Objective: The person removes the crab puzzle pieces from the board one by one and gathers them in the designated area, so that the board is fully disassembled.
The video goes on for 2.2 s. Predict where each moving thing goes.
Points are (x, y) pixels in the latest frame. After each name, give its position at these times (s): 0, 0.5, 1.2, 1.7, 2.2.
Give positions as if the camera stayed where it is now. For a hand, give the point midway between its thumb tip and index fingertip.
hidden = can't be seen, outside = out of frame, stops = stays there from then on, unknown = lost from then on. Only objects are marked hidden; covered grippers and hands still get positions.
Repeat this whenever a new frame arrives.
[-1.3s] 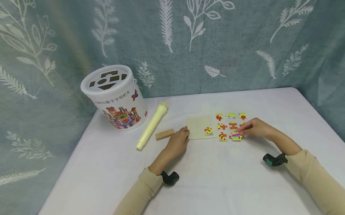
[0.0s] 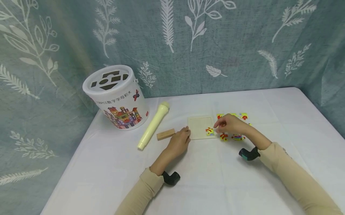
yellow and red crab puzzle piece: (210, 131) (210, 132) (210, 132) (210, 132) (222, 127)
right hand: (208, 129) (200, 131) (199, 132) (201, 128) (212, 122)

